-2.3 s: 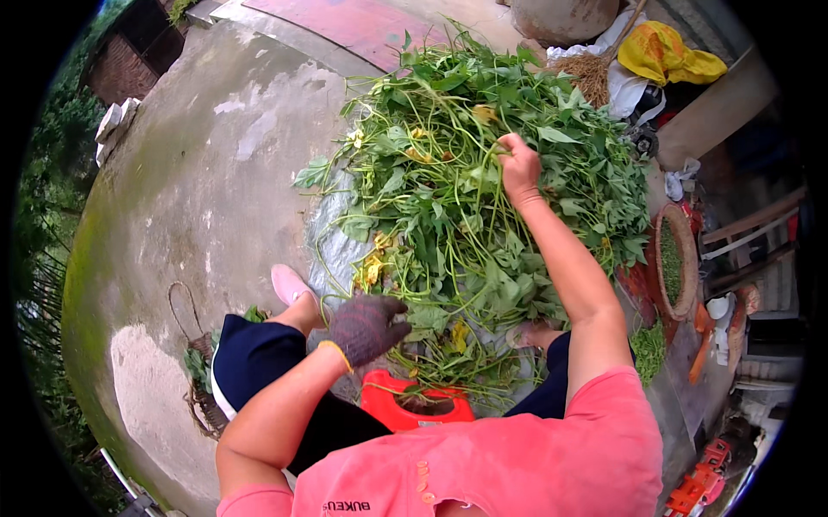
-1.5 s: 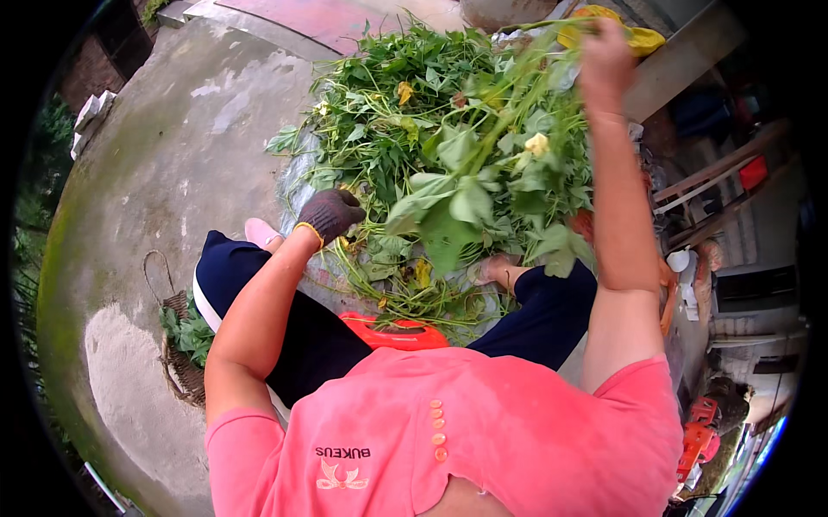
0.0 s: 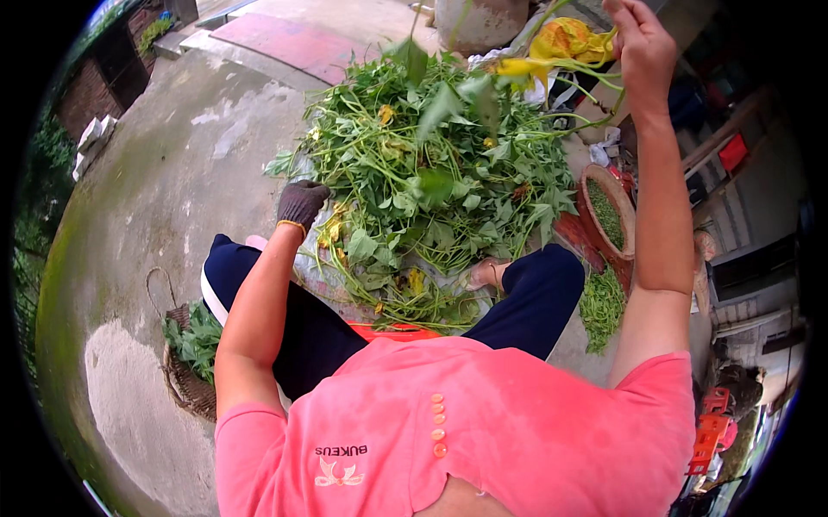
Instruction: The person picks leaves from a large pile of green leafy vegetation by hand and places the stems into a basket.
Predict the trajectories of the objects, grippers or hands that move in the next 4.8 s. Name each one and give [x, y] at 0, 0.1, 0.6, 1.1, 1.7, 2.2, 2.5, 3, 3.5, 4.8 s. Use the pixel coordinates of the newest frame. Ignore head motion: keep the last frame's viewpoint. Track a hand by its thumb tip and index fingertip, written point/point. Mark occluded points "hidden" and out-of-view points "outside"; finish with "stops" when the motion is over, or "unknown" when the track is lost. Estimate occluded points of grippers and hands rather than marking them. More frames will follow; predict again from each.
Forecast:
long leafy green vine with a yellow leaf: [589, 71] [624, 73] [481, 173] [417, 223] [436, 219] [426, 225] [431, 223] [465, 202] [409, 211] [411, 241]
bunch of picked leafy stems: hidden hidden hidden hidden hidden hidden hidden [330, 244] [379, 269] [380, 280]
left hand: [325, 188]/[323, 191] [322, 185]/[323, 187] [310, 166]/[305, 154] [356, 172]/[352, 173] [397, 199]/[399, 208] [409, 218]/[407, 224] [414, 213]/[408, 222] [313, 161]/[326, 177] [390, 202]/[389, 211] [393, 222]/[395, 231]
right hand: [607, 10]/[599, 11] outside/[633, 2] [489, 192]/[480, 197] [433, 241]/[429, 249] [448, 231]/[443, 242] [435, 233]/[429, 243] [438, 230]/[437, 237] [463, 200]/[460, 208] [409, 187]/[405, 175] [411, 254]/[416, 263]

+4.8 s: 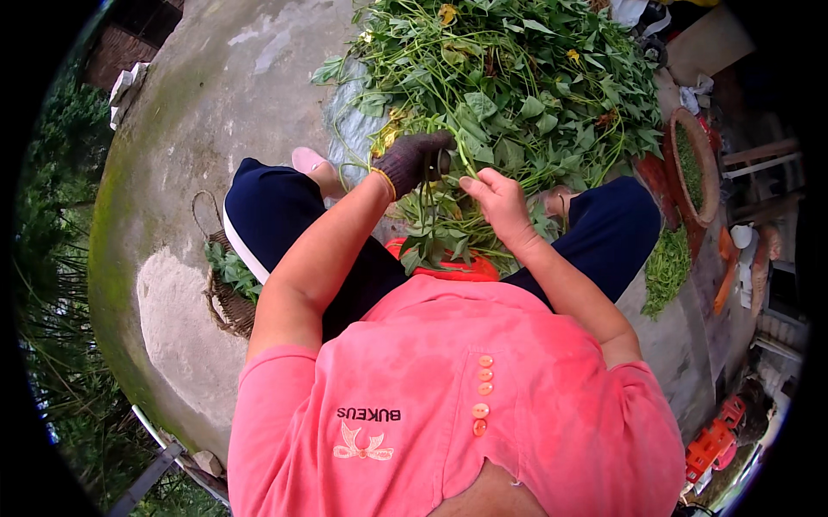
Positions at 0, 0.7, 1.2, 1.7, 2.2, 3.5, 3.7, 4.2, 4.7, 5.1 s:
long leafy green vine with a yellow leaf: [468, 165] [478, 155] [472, 160] [488, 148] [472, 132] [439, 119] [428, 139] [446, 161] [487, 120] [457, 144]
bunch of picked leafy stems: [430, 207] [452, 209] [404, 200] [404, 168] [413, 200] [424, 184] [411, 178] [392, 173] [352, 183] [411, 189]
left hand: [448, 140]/[451, 150] [469, 148]/[480, 155] [403, 157]/[398, 156] [435, 133]/[433, 138] [413, 125]/[409, 132] [431, 118]/[437, 124] [394, 101]/[405, 107] [396, 104]/[404, 121] [370, 111]/[368, 127] [443, 137]/[443, 145]
right hand: [468, 182]/[473, 192] [482, 164]/[474, 178] [479, 168]/[476, 182] [496, 156]/[497, 155] [482, 141]/[482, 141] [459, 93]/[451, 73] [453, 160]/[442, 147] [462, 184]/[456, 189] [505, 148]/[502, 149] [477, 162]/[481, 158]

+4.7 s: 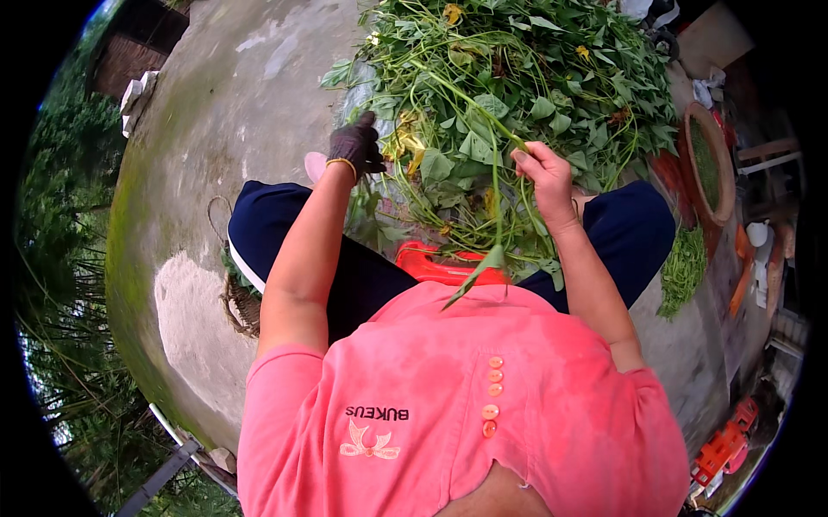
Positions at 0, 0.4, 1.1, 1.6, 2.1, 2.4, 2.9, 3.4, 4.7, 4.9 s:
long leafy green vine with a yellow leaf: [498, 125] [469, 150] [453, 156] [454, 154] [461, 144] [467, 144] [469, 137] [475, 149] [493, 123] [488, 124]
bunch of picked leafy stems: [366, 187] [423, 195] [437, 190] [433, 188] [416, 179] [425, 177] [459, 202] [405, 194] [419, 204] [428, 212]
left hand: [382, 116]/[382, 132] [455, 143]/[455, 151] [441, 131]/[449, 134] [440, 134]/[447, 133] [437, 158]/[437, 149] [449, 150]/[444, 153] [488, 182]/[485, 179] [428, 159]/[421, 159] [450, 167]/[445, 177] [467, 186]/[458, 183]
right hand: [517, 154]/[514, 155] [489, 168]/[494, 164] [486, 192]/[483, 183] [472, 178]/[466, 176] [499, 158]/[494, 164] [509, 159]/[506, 165] [494, 156]/[486, 147] [507, 179]/[499, 175] [484, 171]/[491, 168] [494, 149]/[504, 157]

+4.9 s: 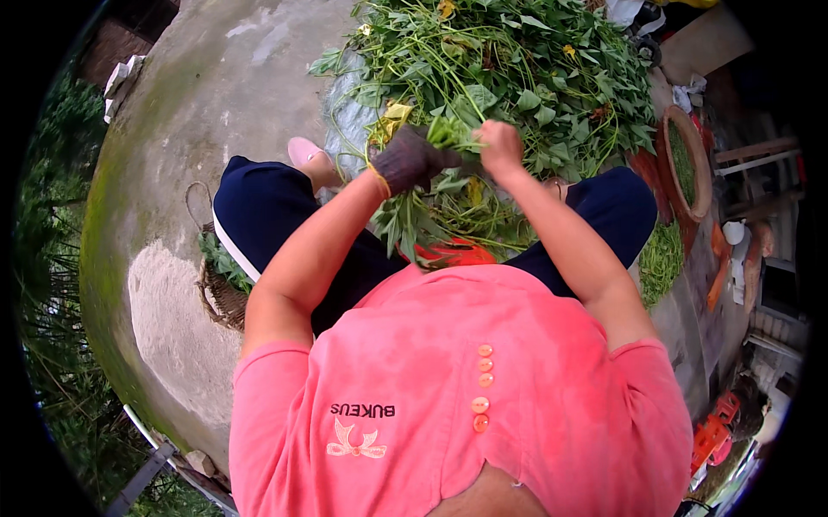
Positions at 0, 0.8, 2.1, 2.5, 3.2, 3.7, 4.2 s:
long leafy green vine with a yellow leaf: [474, 106] [468, 237] [449, 179] [449, 179] hidden hidden hidden
bunch of picked leafy stems: [417, 187] [306, 92] [332, 102] [332, 104] [425, 182] [387, 118] [427, 136]
long leafy green vine: hidden hidden [437, 93] [419, 95] [474, 165] [538, 126] [498, 136]
left hand: [455, 161]/[446, 159] [287, 52]/[297, 47] [340, 57]/[339, 67] [351, 65]/[352, 72] [458, 163]/[460, 168] [405, 77]/[403, 80] [467, 111]/[464, 110]
right hand: [478, 132]/[487, 140] [523, 238]/[522, 234] [440, 101]/[439, 99] [419, 104]/[429, 104] [480, 155]/[478, 168] [531, 145]/[532, 145] [493, 157]/[495, 166]

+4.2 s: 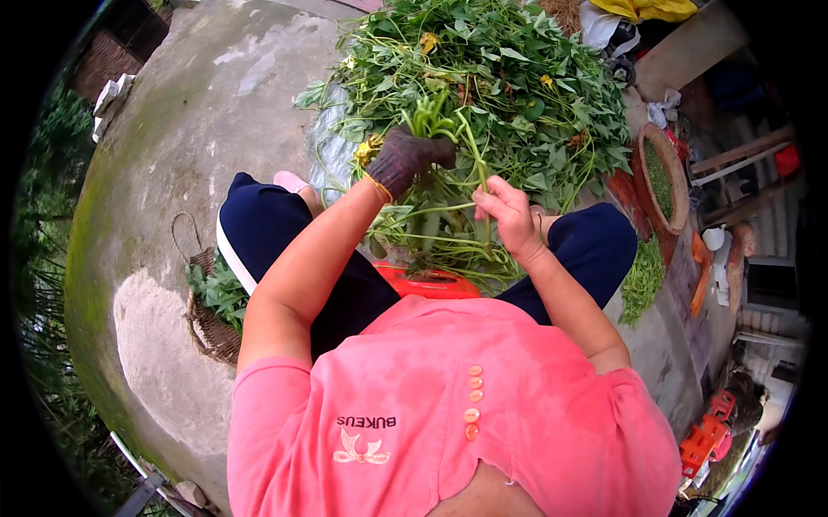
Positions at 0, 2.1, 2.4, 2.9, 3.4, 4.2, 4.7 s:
bunch of picked leafy stems: [414, 174] [401, 202] [357, 198] [408, 214] stops
long leafy green vine: [483, 174] [441, 178] [461, 174] [456, 185] [453, 172] [454, 181] [448, 181]
left hand: [453, 150]/[450, 149] [424, 187]/[420, 177] [386, 154]/[384, 156] [431, 182]/[422, 186] [430, 174]/[436, 177] [433, 170]/[431, 183] [427, 188]/[418, 178]
right hand: [478, 195]/[479, 203] [444, 200]/[448, 196] [466, 195]/[471, 206] [462, 196]/[467, 199] [457, 181]/[459, 179] [467, 190]/[462, 184] [455, 192]/[456, 191]

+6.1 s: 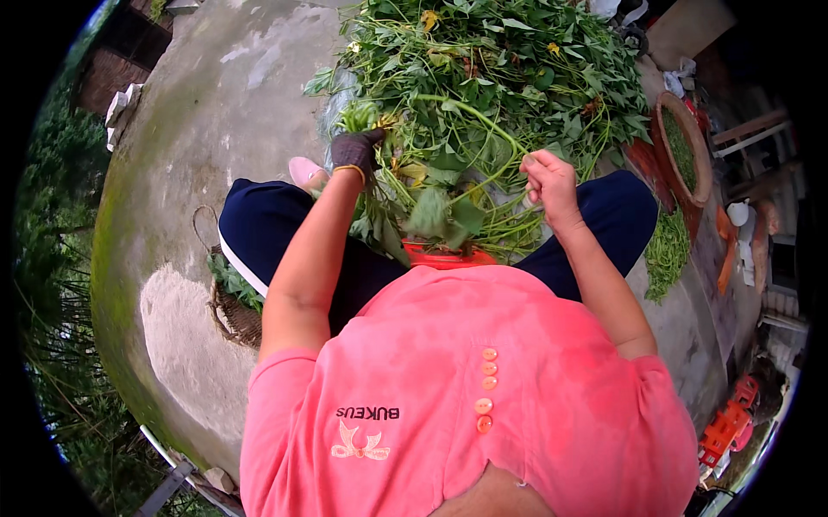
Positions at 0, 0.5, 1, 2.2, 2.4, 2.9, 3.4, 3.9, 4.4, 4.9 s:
bunch of picked leafy stems: [369, 181] [415, 192] [404, 191] [377, 181] [409, 178] [417, 195] [346, 143] [290, 116] [274, 138] [332, 112]
long leafy green vine: [507, 136] [466, 156] [467, 163] [507, 140] [486, 117] [483, 117] [513, 92] [453, 234] [441, 246] [447, 244]
left hand: [387, 137]/[387, 142] [442, 156]/[442, 163] [407, 164]/[411, 151] [381, 135]/[382, 138] [427, 156]/[437, 148] [432, 184]/[434, 187] [330, 115]/[333, 110] [191, 129]/[195, 130] [237, 132]/[237, 114] [270, 97]/[280, 91]
right hand: [517, 158]/[511, 168] [470, 166]/[466, 168] [476, 177]/[477, 183] [530, 156]/[529, 128] [509, 139]/[499, 123] [461, 158]/[466, 154] [517, 109]/[518, 114] [491, 245]/[491, 240] [497, 253]/[500, 250] [341, 156]/[337, 149]

